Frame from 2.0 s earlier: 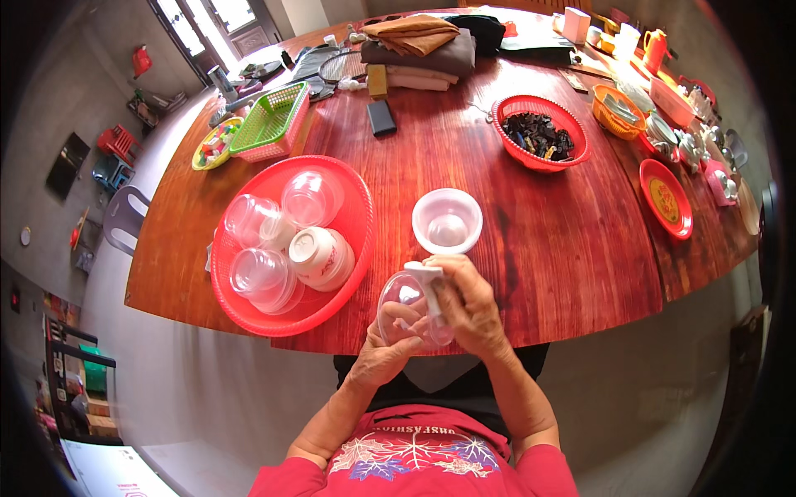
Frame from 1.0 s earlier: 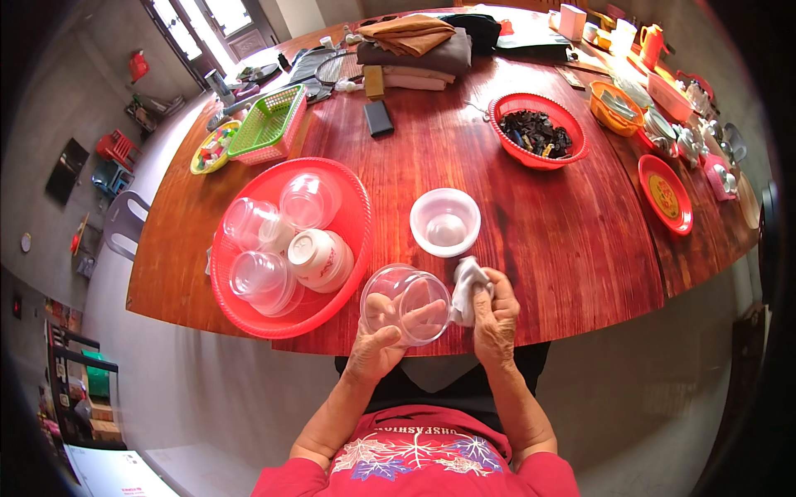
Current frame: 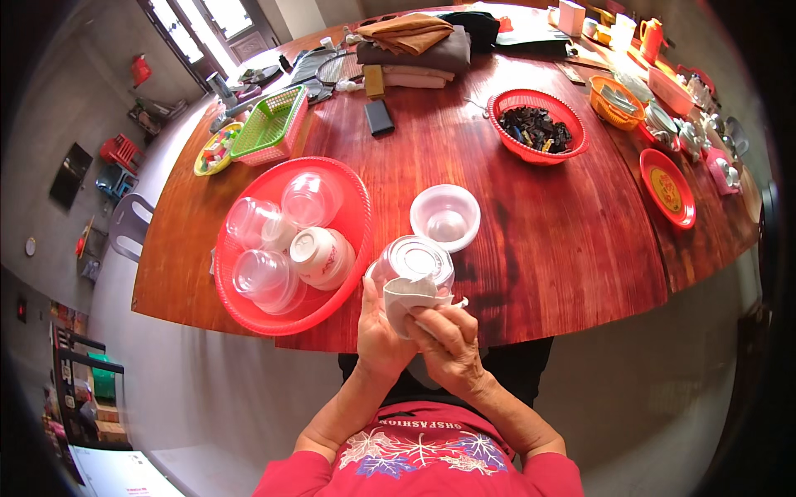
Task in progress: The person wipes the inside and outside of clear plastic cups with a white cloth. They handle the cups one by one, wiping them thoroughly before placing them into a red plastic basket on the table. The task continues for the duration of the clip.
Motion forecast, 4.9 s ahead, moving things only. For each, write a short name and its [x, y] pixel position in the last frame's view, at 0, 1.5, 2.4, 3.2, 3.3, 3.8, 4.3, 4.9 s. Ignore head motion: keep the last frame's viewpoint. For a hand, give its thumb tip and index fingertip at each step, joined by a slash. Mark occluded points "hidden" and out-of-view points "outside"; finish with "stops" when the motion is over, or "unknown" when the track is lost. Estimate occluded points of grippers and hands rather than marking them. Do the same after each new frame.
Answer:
clear plastic cup: [413, 271] [425, 318] [412, 332] [404, 297] [408, 291] [407, 294] [407, 290] [434, 285]
white cloth: [412, 302] [463, 301] [413, 301] [451, 282] [427, 302] [427, 268] [450, 304] [434, 308]
left hand: [362, 280]/[406, 259] [399, 351]/[419, 322] [420, 362]/[424, 326] [390, 322]/[399, 295] [389, 311]/[398, 285] [405, 306]/[412, 284] [365, 287]/[392, 262] [403, 307]/[389, 259]
right hand: [425, 338]/[412, 322] [468, 302]/[458, 292] [431, 322]/[423, 310] [449, 321]/[453, 299] [431, 336]/[427, 316] [436, 297]/[435, 276] [457, 308]/[454, 297] [448, 314]/[444, 303]

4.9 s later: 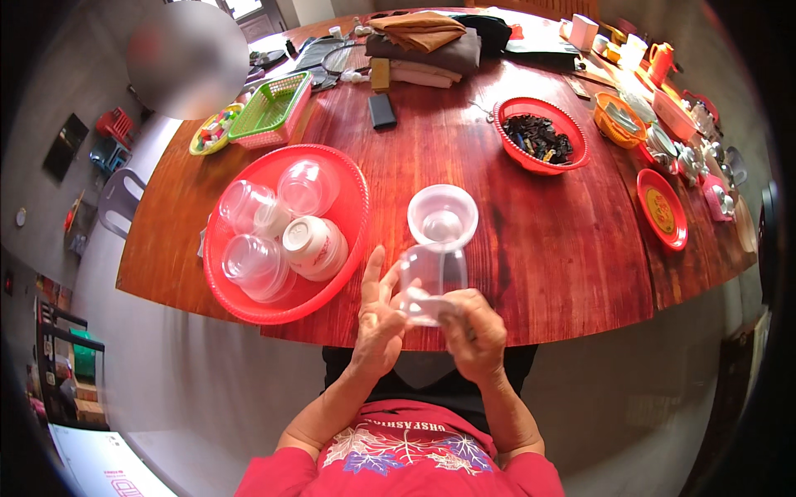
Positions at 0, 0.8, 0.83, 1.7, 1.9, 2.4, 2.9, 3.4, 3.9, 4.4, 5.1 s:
clear plastic cup: [432, 283] [416, 309] [416, 310] [409, 309] [414, 313] [406, 308] [410, 306] [405, 307] [406, 310] [418, 320] [411, 311]
white cloth: [430, 307] [407, 291] [406, 291] [406, 298] [409, 290] [400, 305] [388, 312] [391, 312] [399, 296] [424, 298] [442, 289]
left hand: [400, 304]/[387, 254] [371, 285]/[410, 270] [369, 285]/[408, 271] [360, 281]/[414, 279] [374, 285]/[413, 279] [365, 281]/[402, 271] [367, 277]/[400, 265] [389, 319]/[391, 263] [376, 286]/[403, 273] [384, 285]/[424, 287] [375, 281]/[414, 279]
right hand: [443, 314]/[441, 303] [413, 313]/[416, 292] [410, 319]/[411, 299] [401, 311]/[399, 294] [405, 316]/[400, 299] [401, 312]/[403, 297] [397, 358]/[392, 332] [405, 357]/[392, 343] [413, 321]/[414, 304] [443, 311]/[442, 296] [448, 293]/[454, 274]

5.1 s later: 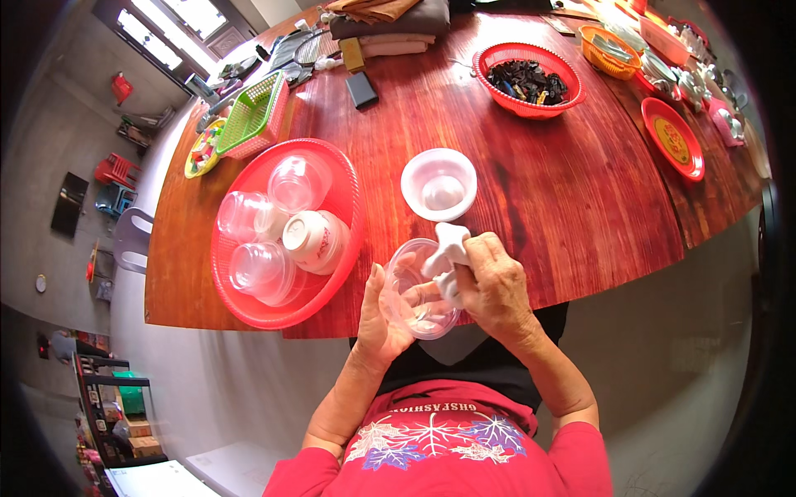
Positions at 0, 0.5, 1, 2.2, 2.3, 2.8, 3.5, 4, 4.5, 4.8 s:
clear plastic cup: [420, 290] [420, 277] [427, 288] [425, 290] [425, 289] [432, 298] [241, 260] [249, 269] stops
white cloth: [448, 261] [400, 292] [407, 272] [420, 327] [413, 294] [425, 289] [460, 315] [476, 289] [498, 248] [497, 247]
left hand: [374, 265]/[419, 255] [363, 267]/[411, 254] [369, 265]/[419, 252] [380, 271]/[413, 250] [385, 273]/[417, 251] [414, 294]/[417, 252] [259, 255]/[211, 236] [295, 252]/[245, 230] [451, 219]/[446, 205] [448, 212]/[438, 210]
right hand: [455, 264]/[458, 243] [408, 310]/[405, 297] [414, 298]/[405, 279] [437, 341]/[425, 326] [432, 317]/[423, 294] [440, 332]/[427, 324] [478, 330]/[465, 324] [487, 297]/[480, 295] [502, 261]/[501, 253] [500, 262]/[501, 256]

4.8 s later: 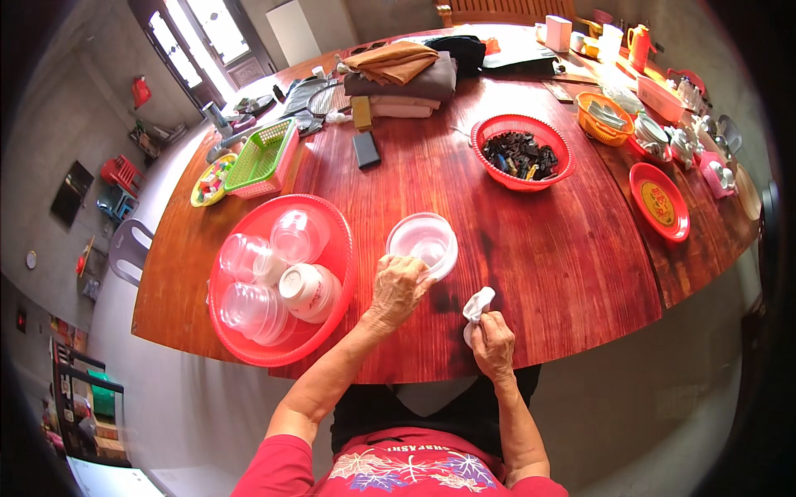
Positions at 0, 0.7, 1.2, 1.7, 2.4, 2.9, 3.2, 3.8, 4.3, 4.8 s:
clear plastic cup: [422, 245] [403, 299] [402, 325] [406, 344] [416, 355] [404, 334] [390, 346] [395, 340] [401, 350] [401, 365]
white cloth: [476, 312] [457, 302] [413, 305] [402, 315] [413, 316] [382, 343] [389, 315] [407, 362] [417, 329] [399, 336]
left hand: [433, 277]/[425, 275] [401, 321]/[407, 305] [427, 356]/[426, 337] [427, 372]/[432, 343] [428, 382]/[438, 366] [403, 363]/[404, 335] [393, 354]/[398, 337] [380, 346]/[385, 335] [414, 374]/[409, 366] [424, 390]/[424, 369]
right hand: [478, 325]/[479, 320] [457, 328]/[461, 309] [422, 315]/[416, 302] [417, 314]/[409, 304] [426, 327]/[421, 315] [404, 367]/[398, 354] [415, 328]/[409, 314] [434, 372]/[427, 364] [428, 328]/[427, 323] [402, 358]/[403, 351]

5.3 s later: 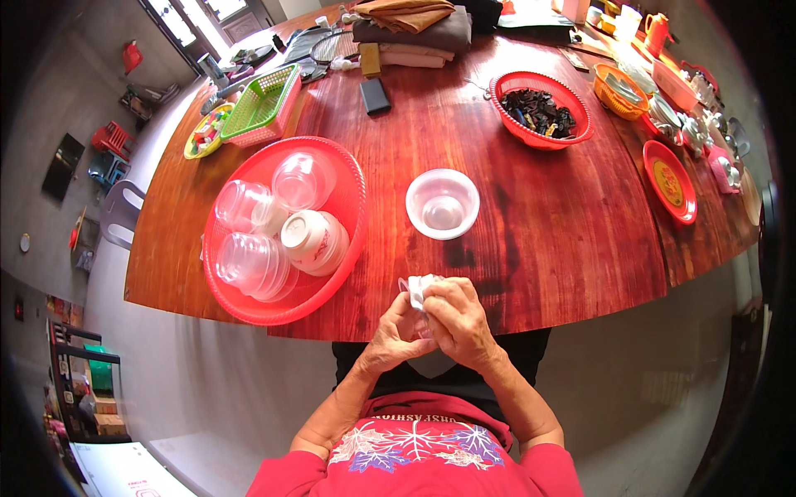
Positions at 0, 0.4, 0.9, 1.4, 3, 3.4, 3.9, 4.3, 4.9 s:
clear plastic cup: [420, 312] [430, 311] [416, 302] [420, 308] [395, 296] [416, 298] [411, 293] [420, 295] [427, 328]
white cloth: [420, 292] [452, 315] [434, 314] [439, 318] [418, 279] [459, 326] [436, 308] [406, 306] [423, 299]
left hand: [439, 346]/[431, 288] [438, 351]/[439, 323] [416, 329]/[411, 307] [421, 329]/[419, 312] [392, 304]/[392, 290] [411, 311]/[411, 301] [400, 304]/[400, 286] [421, 333]/[421, 292] [436, 347]/[444, 328]
right hand: [430, 311]/[428, 304] [430, 281]/[430, 278] [445, 279]/[442, 274] [446, 292]/[442, 282] [430, 323]/[431, 283] [457, 326]/[462, 297] [432, 325]/[436, 298] [409, 335]/[396, 315] [438, 314]/[429, 291]

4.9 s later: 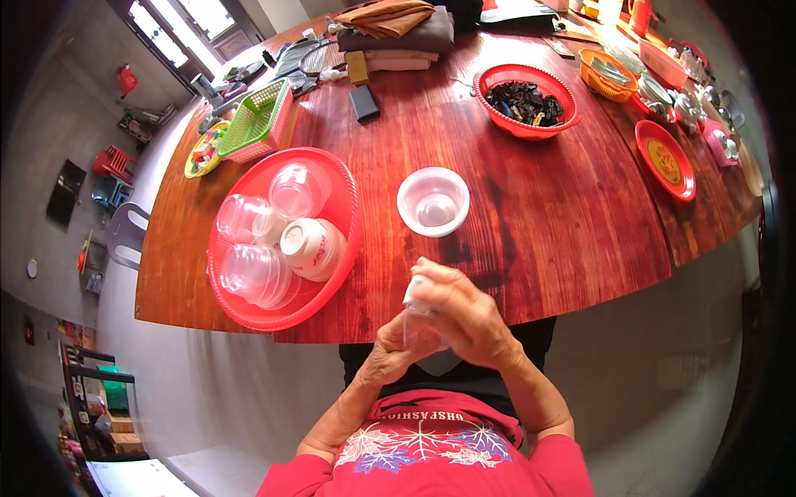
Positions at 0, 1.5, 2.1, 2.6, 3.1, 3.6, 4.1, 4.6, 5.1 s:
clear plastic cup: [425, 324] [404, 281] [419, 302] [428, 303] [424, 304] [416, 309] [409, 308] [411, 314] [413, 305]
white cloth: [417, 294] [427, 310] [422, 306] [462, 247] [421, 310] [411, 303] [404, 307] [403, 274] [404, 324]
left hand: [435, 342]/[441, 323] [391, 292]/[388, 254] [380, 302]/[414, 260] [382, 291]/[423, 262] [386, 291]/[424, 268] [374, 294]/[412, 269] [359, 289]/[412, 274] [367, 298]/[407, 273] [370, 294]/[403, 266]
right hand: [433, 309]/[421, 286] [451, 318]/[442, 307] [436, 328]/[427, 320] [464, 270]/[483, 231] [424, 340]/[413, 320] [411, 324]/[410, 308] [401, 322]/[394, 304] [400, 303]/[392, 284] [415, 338]/[402, 320]

